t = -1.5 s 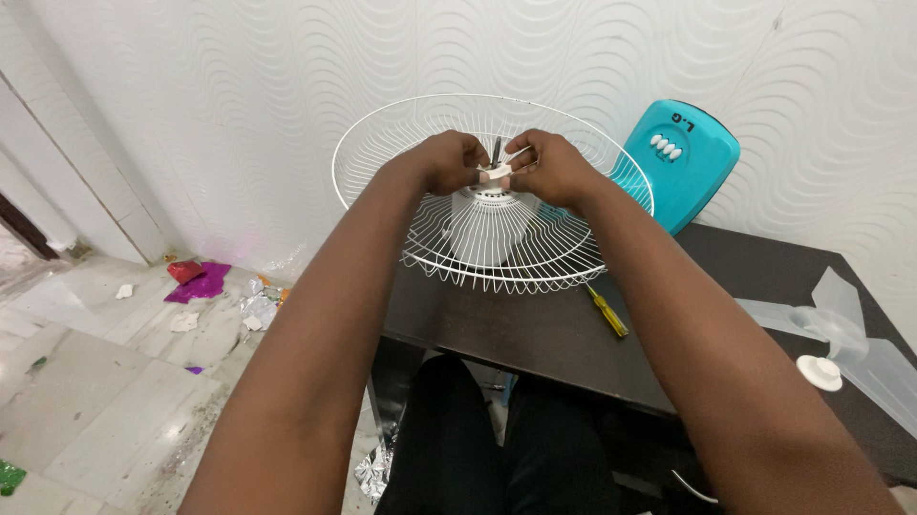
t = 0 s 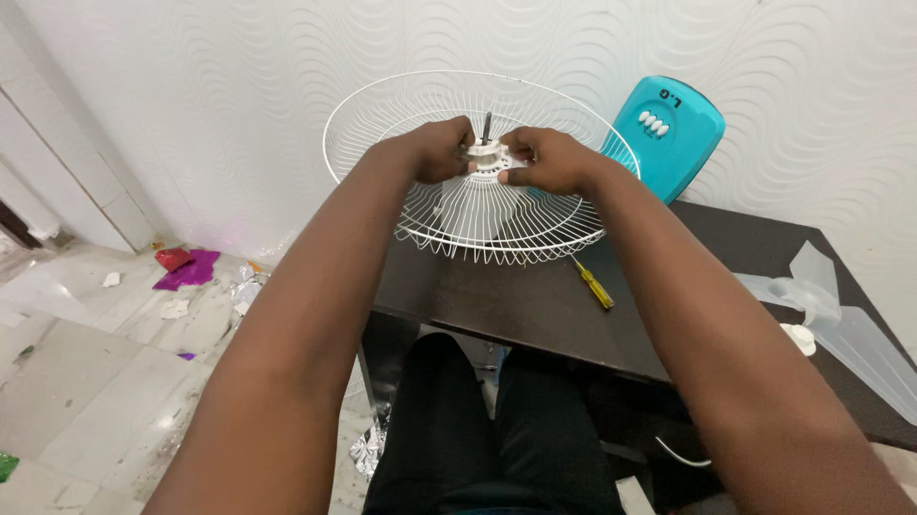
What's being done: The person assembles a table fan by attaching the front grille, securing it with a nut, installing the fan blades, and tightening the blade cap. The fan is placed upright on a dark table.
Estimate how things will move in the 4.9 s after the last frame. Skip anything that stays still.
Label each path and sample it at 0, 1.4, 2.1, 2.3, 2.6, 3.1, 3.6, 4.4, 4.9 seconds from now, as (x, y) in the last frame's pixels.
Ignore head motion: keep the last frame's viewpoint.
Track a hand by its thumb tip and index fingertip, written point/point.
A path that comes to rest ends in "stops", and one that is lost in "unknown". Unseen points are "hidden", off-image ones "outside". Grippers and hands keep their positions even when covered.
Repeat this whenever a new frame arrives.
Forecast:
right hand: (500, 181)/(502, 145) (499, 187)/(506, 147) (499, 188)/(498, 151) (505, 181)/(516, 160) (505, 178)/(514, 160) (501, 182)/(506, 143) stops

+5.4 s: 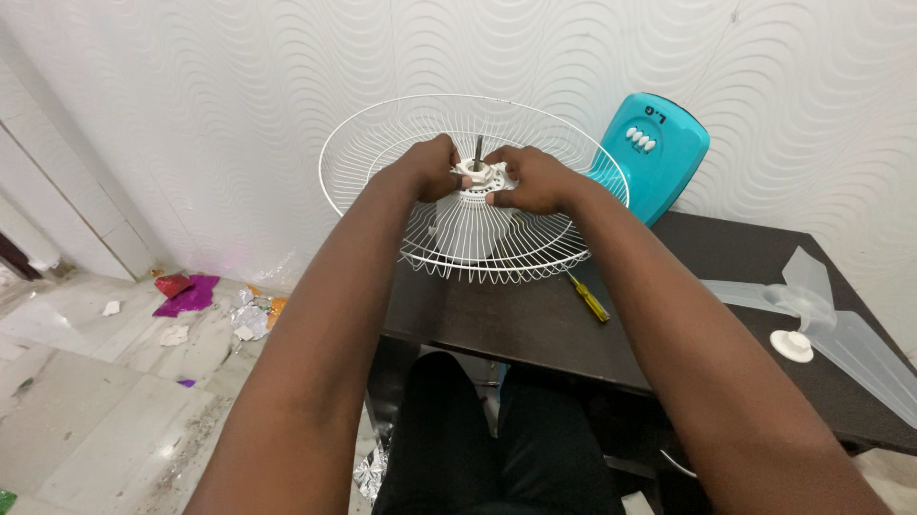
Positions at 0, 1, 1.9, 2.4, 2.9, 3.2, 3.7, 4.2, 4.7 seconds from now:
left hand: (470, 187)/(451, 164) (456, 176)/(452, 168) (452, 173)/(453, 159) (464, 159)/(454, 150) (456, 170)/(453, 162) (453, 174)/(456, 164) (471, 184)/(456, 158) (470, 186)/(464, 153) (465, 182)/(466, 153)
right hand: (491, 205)/(489, 163) (491, 200)/(495, 156) (489, 204)/(491, 161) (491, 205)/(492, 157) (490, 206)/(500, 171) (490, 205)/(499, 171) (492, 206)/(501, 169) (489, 205)/(500, 167) (490, 205)/(502, 178)

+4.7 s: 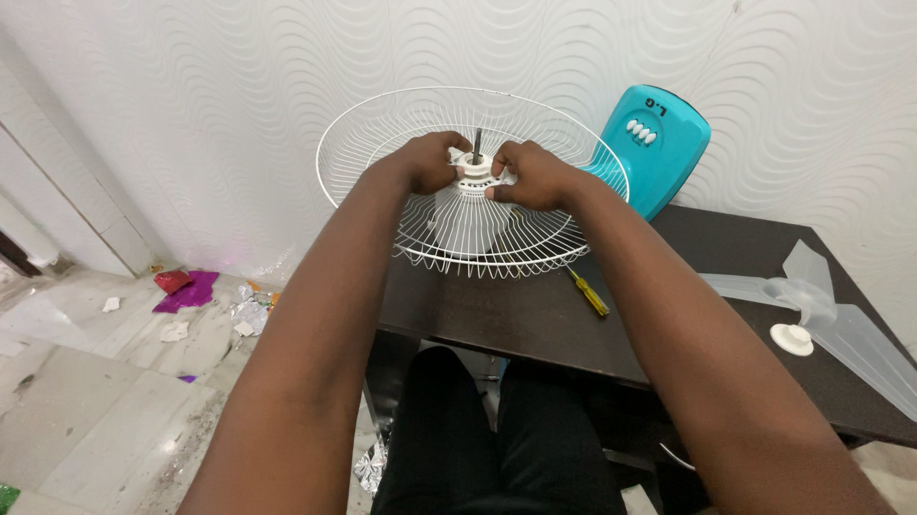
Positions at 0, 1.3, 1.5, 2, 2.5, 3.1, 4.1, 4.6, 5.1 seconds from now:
left hand: (463, 177)/(463, 147) (467, 173)/(451, 159) (461, 166)/(452, 162) (462, 170)/(463, 156) (466, 180)/(454, 157) (462, 181)/(453, 171) (469, 180)/(452, 156) (455, 172)/(454, 149) (460, 171)/(455, 148)
right hand: (488, 200)/(500, 173) (487, 201)/(491, 156) (488, 200)/(489, 156) (487, 200)/(484, 158) (486, 197)/(497, 177) (486, 185)/(500, 154) (493, 182)/(499, 160) (488, 193)/(497, 157) (487, 198)/(497, 154)

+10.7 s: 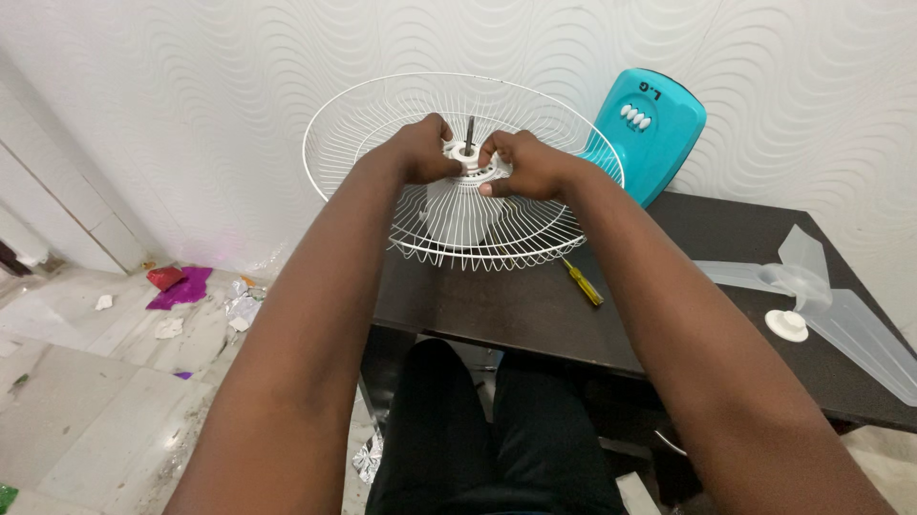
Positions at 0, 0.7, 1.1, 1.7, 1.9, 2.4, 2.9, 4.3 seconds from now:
left hand: (456, 173)/(441, 138) (450, 157)/(442, 127) (459, 173)/(441, 130) (451, 161)/(442, 131) (455, 173)/(441, 134) (469, 181)/(441, 136) (444, 164)/(444, 133) (459, 173)/(465, 150)

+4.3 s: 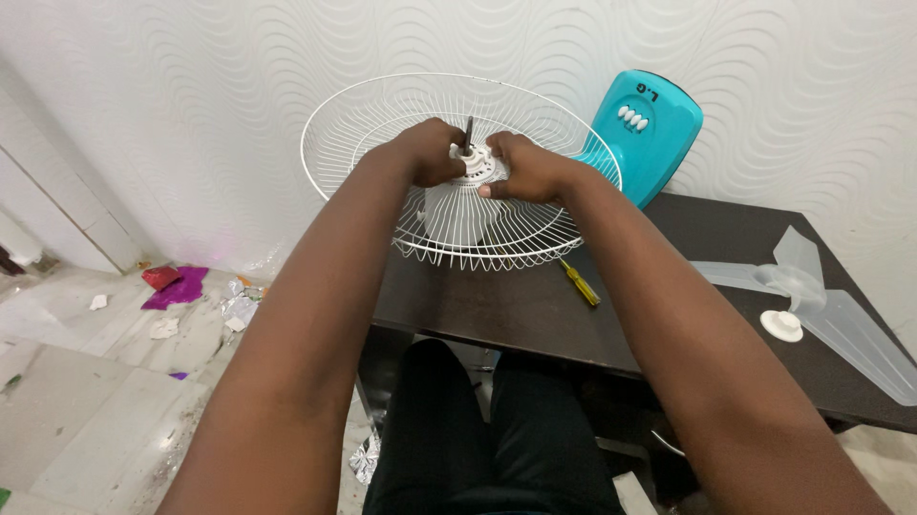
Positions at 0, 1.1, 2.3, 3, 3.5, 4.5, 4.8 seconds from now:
left hand: (456, 173)/(462, 150) (471, 169)/(438, 147) (480, 177)/(468, 148) (476, 174)/(459, 144) (475, 177)/(464, 157) (452, 169)/(472, 142) (446, 167)/(470, 146)

